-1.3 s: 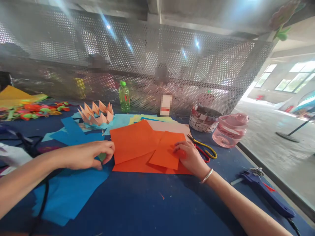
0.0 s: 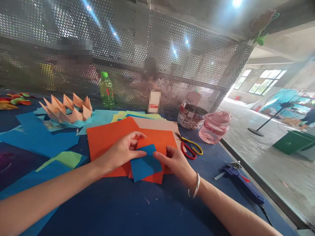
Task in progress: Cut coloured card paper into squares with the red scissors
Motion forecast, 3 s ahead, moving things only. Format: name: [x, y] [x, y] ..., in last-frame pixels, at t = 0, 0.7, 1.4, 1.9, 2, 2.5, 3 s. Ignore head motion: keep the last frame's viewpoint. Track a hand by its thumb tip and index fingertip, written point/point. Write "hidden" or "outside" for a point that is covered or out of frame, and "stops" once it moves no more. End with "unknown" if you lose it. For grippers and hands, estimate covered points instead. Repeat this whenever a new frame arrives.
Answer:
small orange card square: [149, 157] [151, 151] stops
small blue card square: [146, 163] [152, 159] [151, 155] stops
left hand: [150, 154]/[146, 139] [142, 141]/[149, 143] [146, 147]/[152, 143] [145, 147]/[151, 143] [145, 147]/[151, 144] [145, 148]/[150, 143] [147, 149]/[151, 146]
right hand: [155, 152]/[159, 157] [159, 153]/[164, 159] [158, 150]/[163, 156] [158, 152]/[166, 158] stops

